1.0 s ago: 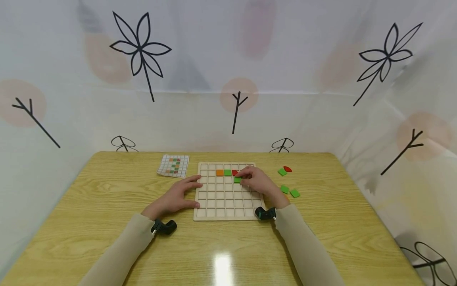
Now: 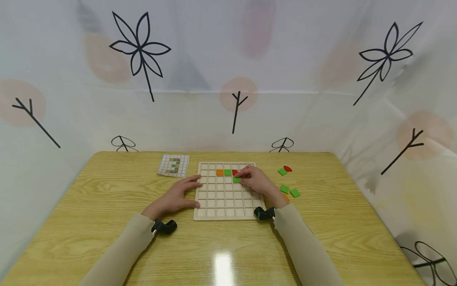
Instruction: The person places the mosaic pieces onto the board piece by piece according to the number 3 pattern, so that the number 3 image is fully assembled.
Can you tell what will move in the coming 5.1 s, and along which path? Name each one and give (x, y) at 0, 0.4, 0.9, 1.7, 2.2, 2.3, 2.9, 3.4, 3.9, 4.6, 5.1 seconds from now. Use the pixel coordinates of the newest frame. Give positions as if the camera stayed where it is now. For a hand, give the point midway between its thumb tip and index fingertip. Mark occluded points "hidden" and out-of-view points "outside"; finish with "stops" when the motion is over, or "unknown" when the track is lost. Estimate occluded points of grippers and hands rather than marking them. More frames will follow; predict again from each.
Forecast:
orange square tile: hidden hidden (283, 198) (283, 198) (283, 198) (283, 198) (283, 198) (283, 198) (283, 197) (273, 191) (258, 189)
right hand: (244, 180) (246, 176) (261, 173) (288, 187) (290, 199) (291, 200) (290, 199) (289, 199) (290, 199) (279, 193) (263, 190)

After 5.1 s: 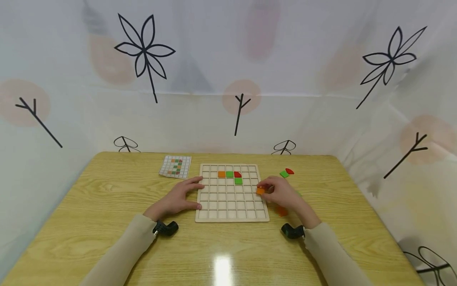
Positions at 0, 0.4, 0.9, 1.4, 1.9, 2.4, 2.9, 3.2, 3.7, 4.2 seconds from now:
orange square tile: (261, 191) (250, 190) (242, 189) stops
right hand: (266, 193) (255, 192) (247, 190) stops

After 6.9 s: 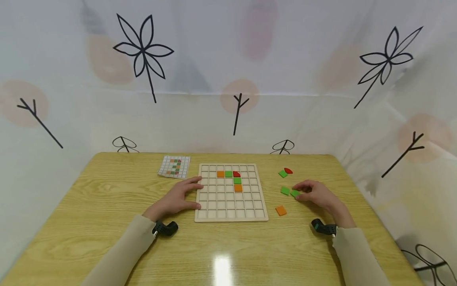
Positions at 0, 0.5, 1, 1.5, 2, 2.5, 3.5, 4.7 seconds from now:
green square tile: (295, 194) (296, 193) (296, 194) (296, 193) (295, 189) (283, 186) (242, 191) (230, 189)
right hand: (301, 194) (301, 194) (301, 195) (301, 195) (301, 191) (289, 187) (247, 191) (235, 190)

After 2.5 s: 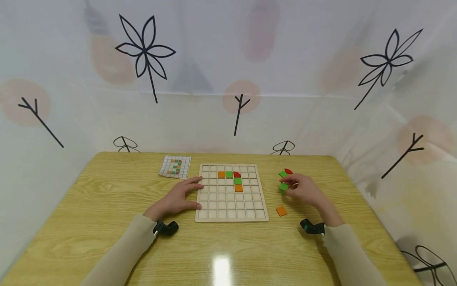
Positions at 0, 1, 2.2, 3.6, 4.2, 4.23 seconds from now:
green square tile: (283, 187) (243, 191) (230, 190) stops
right hand: (290, 188) (248, 192) (236, 190) (237, 189) (253, 183) (255, 183)

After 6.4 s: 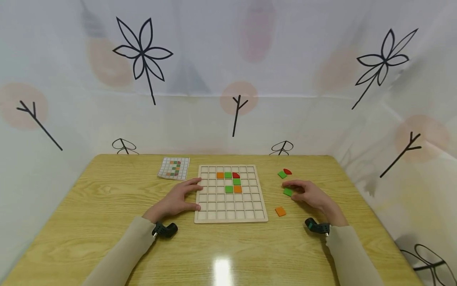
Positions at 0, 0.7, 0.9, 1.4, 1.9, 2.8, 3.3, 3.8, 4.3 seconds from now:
green square tile: (288, 192) (286, 193) (286, 192) (284, 191) (275, 191) (248, 192) (242, 194) stops
right hand: (293, 191) (290, 192) (289, 193) (288, 192) (279, 191) (252, 195) (245, 196) stops

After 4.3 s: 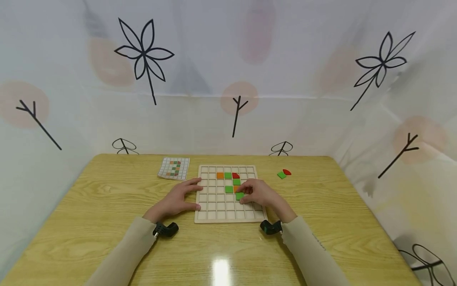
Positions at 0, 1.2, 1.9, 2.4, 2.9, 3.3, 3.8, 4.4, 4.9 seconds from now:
right hand: (244, 198) (246, 194) (283, 173) (298, 171) (294, 172) stops

